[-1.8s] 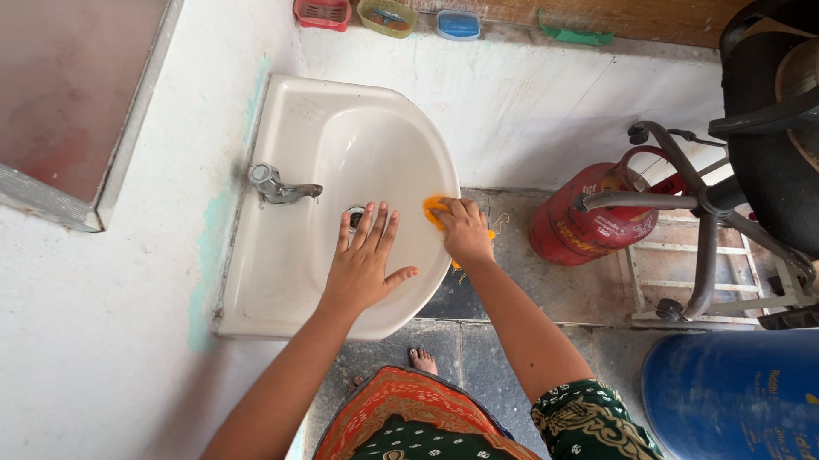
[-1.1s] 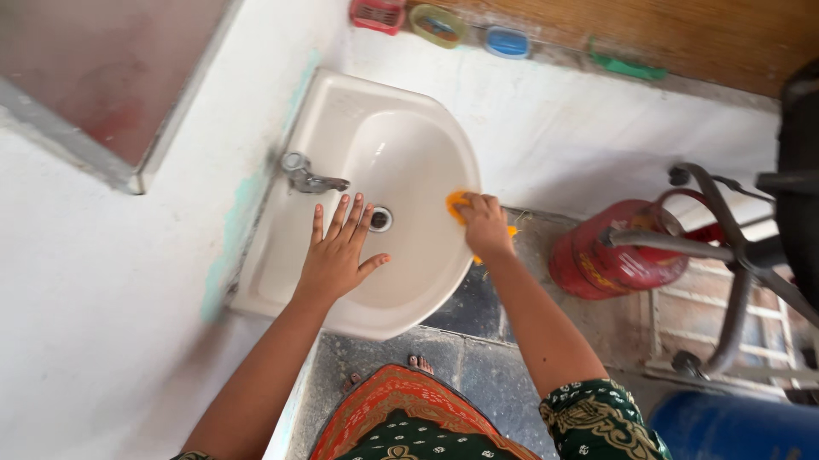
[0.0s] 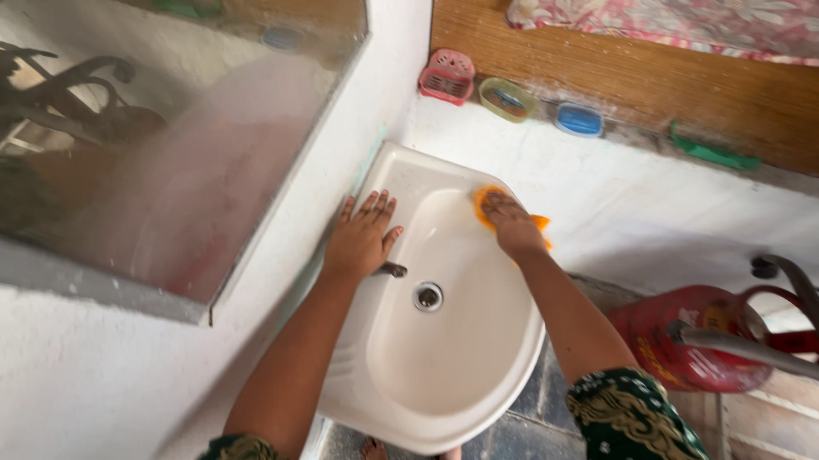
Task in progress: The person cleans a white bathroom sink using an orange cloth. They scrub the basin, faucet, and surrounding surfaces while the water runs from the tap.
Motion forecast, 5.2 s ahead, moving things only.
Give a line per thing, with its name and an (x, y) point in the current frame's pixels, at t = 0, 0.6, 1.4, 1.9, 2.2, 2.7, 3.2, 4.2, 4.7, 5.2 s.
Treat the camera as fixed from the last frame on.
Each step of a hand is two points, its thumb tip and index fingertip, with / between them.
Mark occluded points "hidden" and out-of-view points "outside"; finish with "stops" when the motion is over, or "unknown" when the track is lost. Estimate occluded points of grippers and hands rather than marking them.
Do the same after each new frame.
orange cloth: (494, 208) (395, 199) (397, 178) (497, 196) (444, 177) (497, 246) (501, 318) (441, 367) (480, 322) (495, 295)
right hand: (500, 219)/(485, 202) (403, 223)/(393, 207) (399, 190)/(387, 167) (493, 202)/(493, 183) (445, 187)/(442, 164) (504, 255)/(492, 238) (491, 349)/(502, 317) (450, 375)/(455, 360) (462, 346)/(480, 332) (485, 329)/(495, 304)

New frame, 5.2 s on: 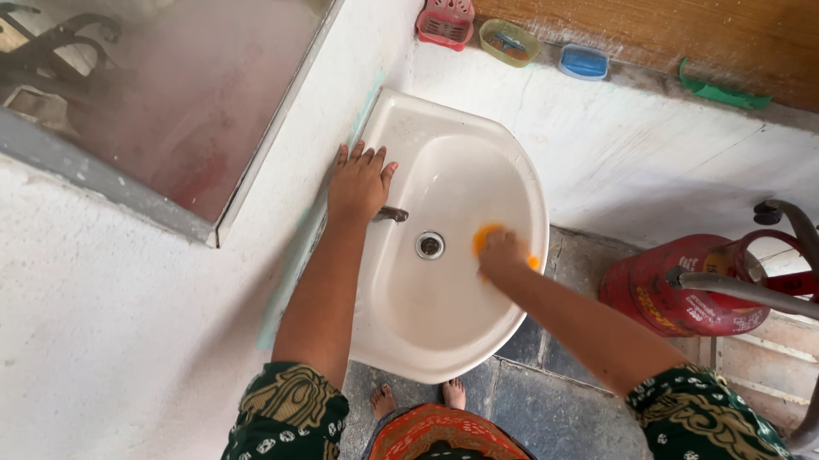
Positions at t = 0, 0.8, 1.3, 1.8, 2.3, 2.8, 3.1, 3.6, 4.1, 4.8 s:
orange cloth: (491, 244) (433, 199) (511, 195) (511, 162) (396, 134) (387, 154) (428, 120) (510, 199) (480, 325) (333, 245)
left hand: (393, 164)/(381, 150) (390, 167)/(377, 153) (392, 164)/(380, 151) (393, 164)/(382, 130) (383, 166)/(374, 130) (380, 165)/(366, 136) (382, 164)/(369, 137) (380, 171)/(380, 150) (386, 194)/(386, 171) (286, 349)/(301, 315)
right hand: (482, 277)/(491, 253) (445, 218)/(421, 210) (516, 222)/(507, 198) (514, 188)/(511, 161) (404, 150)/(389, 142) (399, 167)/(374, 157) (446, 136)/(428, 127) (530, 217)/(505, 202) (494, 345)/(471, 331) (350, 262)/(327, 243)

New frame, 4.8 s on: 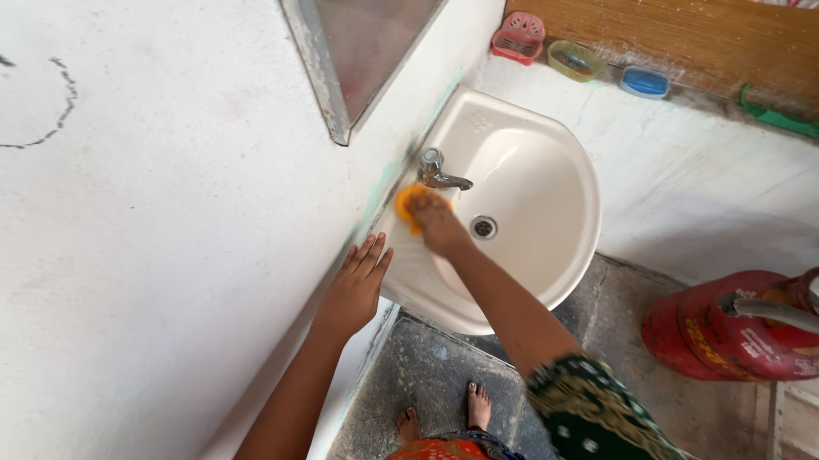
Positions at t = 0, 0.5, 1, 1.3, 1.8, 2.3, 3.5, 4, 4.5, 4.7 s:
orange cloth: (413, 206) (405, 228) (435, 282) (528, 284) (578, 243) (569, 252) (547, 274) (567, 250) (559, 254) (556, 250)
left hand: (374, 274)/(390, 247) (368, 272)/(389, 246) (394, 261)/(404, 233) (449, 261)/(443, 223) (453, 254)/(452, 225) (453, 255)/(454, 225) (452, 251)/(450, 219) (453, 254)/(454, 217) (450, 248)/(454, 212) (468, 244)/(465, 202)
right hand: (426, 223)/(409, 203) (417, 239)/(407, 231) (441, 301)/(429, 282) (528, 301)/(519, 293) (573, 267)/(576, 246) (556, 270)/(567, 253) (534, 293)/(544, 274) (548, 273)/(561, 251) (545, 278)/(548, 253) (544, 276)/(547, 253)

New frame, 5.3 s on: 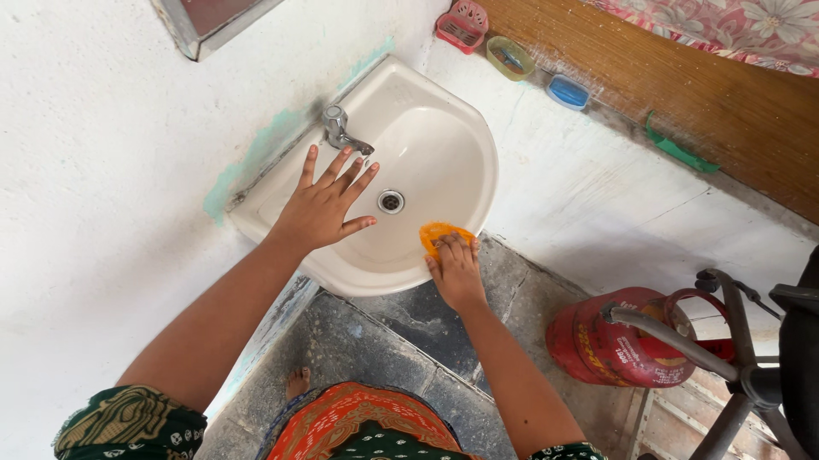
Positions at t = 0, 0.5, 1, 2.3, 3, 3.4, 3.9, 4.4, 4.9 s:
orange cloth: (443, 239) (433, 219) (453, 155) (440, 241) (452, 239) (451, 244) (448, 246) (452, 244) (463, 234)
left hand: (375, 224)/(374, 168) (355, 223)/(348, 171) (352, 172)/(347, 111) (343, 220)/(354, 173) (332, 214)/(331, 177) stops
right hand: (428, 258)/(438, 242) (438, 229)/(437, 216) (420, 178)/(411, 171) (437, 255)/(436, 242) (439, 256)/(440, 247) (437, 262)/(437, 250) (433, 259)/(435, 246) (436, 262)/(437, 249) (451, 254)/(452, 233)

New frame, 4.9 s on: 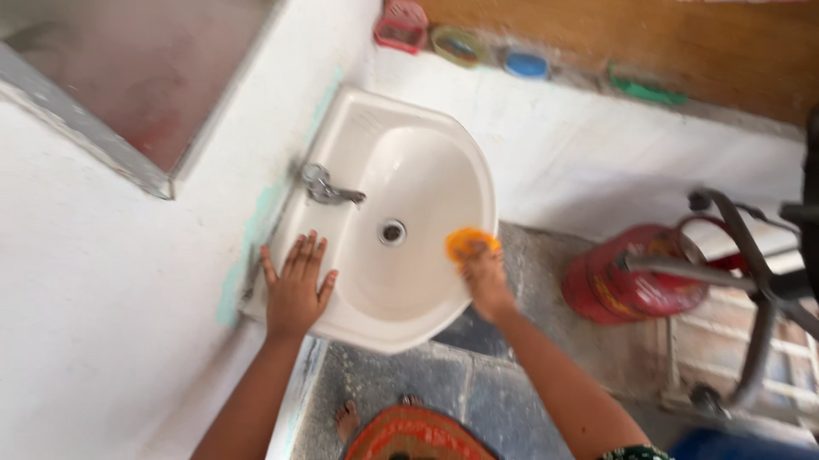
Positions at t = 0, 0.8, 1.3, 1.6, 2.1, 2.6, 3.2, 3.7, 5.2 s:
orange cloth: (470, 245) (478, 172) (401, 124) (350, 167) (300, 179) (307, 183) (344, 198) (341, 204) (308, 229)
left hand: (333, 271)/(321, 240) (332, 274)/(322, 245) (333, 275)/(324, 247) (330, 273)/(321, 247) (328, 275)/(320, 255) (327, 275)/(319, 258) (329, 276)/(320, 259) (327, 276)/(319, 262) (274, 286)/(269, 255)
right hand: (464, 269)/(458, 248) (477, 189)/(477, 164) (407, 137)/(394, 125) (363, 186)/(341, 181) (328, 192)/(304, 183) (328, 199)/(303, 198) (374, 216)/(340, 206) (367, 218)/(337, 207) (321, 251)/(297, 238)

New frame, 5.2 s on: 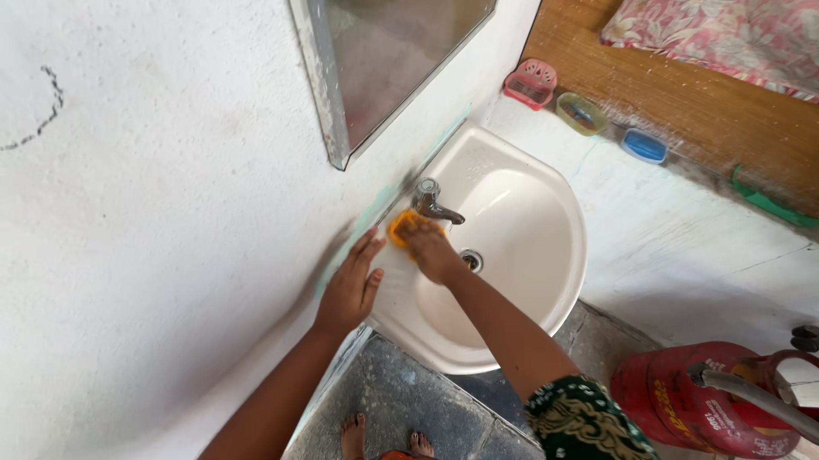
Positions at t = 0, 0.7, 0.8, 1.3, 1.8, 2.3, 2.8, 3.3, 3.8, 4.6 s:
orange cloth: (406, 229) (495, 339) (506, 339) (441, 310) (440, 298) (567, 272) (561, 310) (555, 323) (542, 336) (559, 308)
left hand: (379, 268)/(381, 239) (426, 286)/(424, 258) (427, 281)/(423, 254) (429, 282)/(422, 258) stops
right hand: (410, 252)/(393, 234) (474, 356)/(469, 348) (487, 358)/(475, 348) (436, 322)/(431, 306) (429, 298)/(435, 284) (522, 306)/(526, 292) (526, 313)/(530, 315) (516, 323)/(520, 327) (497, 332)/(497, 333) (522, 301)/(525, 301)

